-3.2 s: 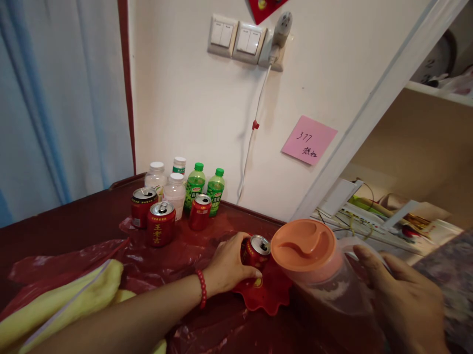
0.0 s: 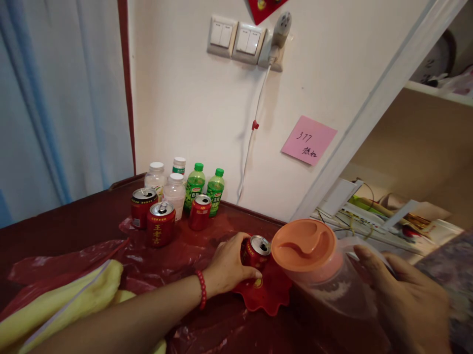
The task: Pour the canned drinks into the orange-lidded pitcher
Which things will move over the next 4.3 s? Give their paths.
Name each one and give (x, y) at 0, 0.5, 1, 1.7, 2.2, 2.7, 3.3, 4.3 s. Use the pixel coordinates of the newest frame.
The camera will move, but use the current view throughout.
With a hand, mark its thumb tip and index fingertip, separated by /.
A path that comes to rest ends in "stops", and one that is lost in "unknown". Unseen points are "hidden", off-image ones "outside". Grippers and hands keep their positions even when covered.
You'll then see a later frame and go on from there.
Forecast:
right hand: (356, 245)/(362, 265) (357, 247)/(366, 268) (358, 248)/(371, 273) (358, 247)/(365, 265) (360, 248)/(372, 273) (360, 246)/(368, 269) (359, 246)/(366, 265) (360, 248)/(376, 276)

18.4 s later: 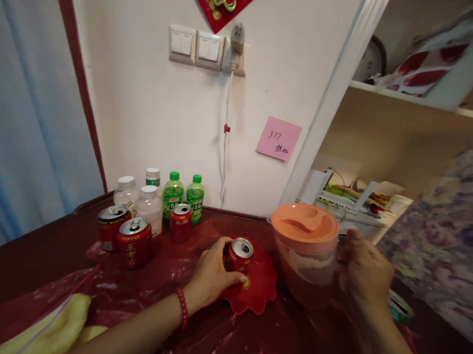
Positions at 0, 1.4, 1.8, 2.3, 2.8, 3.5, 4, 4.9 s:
red can with gold lettering: (239, 261) (236, 255) (236, 256) (237, 262) (237, 262) (237, 262) (239, 258) (385, 279)
left hand: (241, 277)/(234, 244) (242, 268)/(235, 239) (242, 270)/(236, 239) (224, 231)/(226, 227) (213, 213)/(208, 247) (216, 220)/(225, 240) (216, 219)/(223, 227) (222, 217)/(224, 223)

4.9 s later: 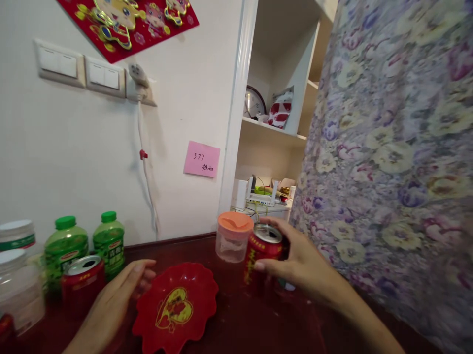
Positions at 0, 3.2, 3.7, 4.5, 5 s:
red can with gold lettering: (263, 258) (274, 250) stops

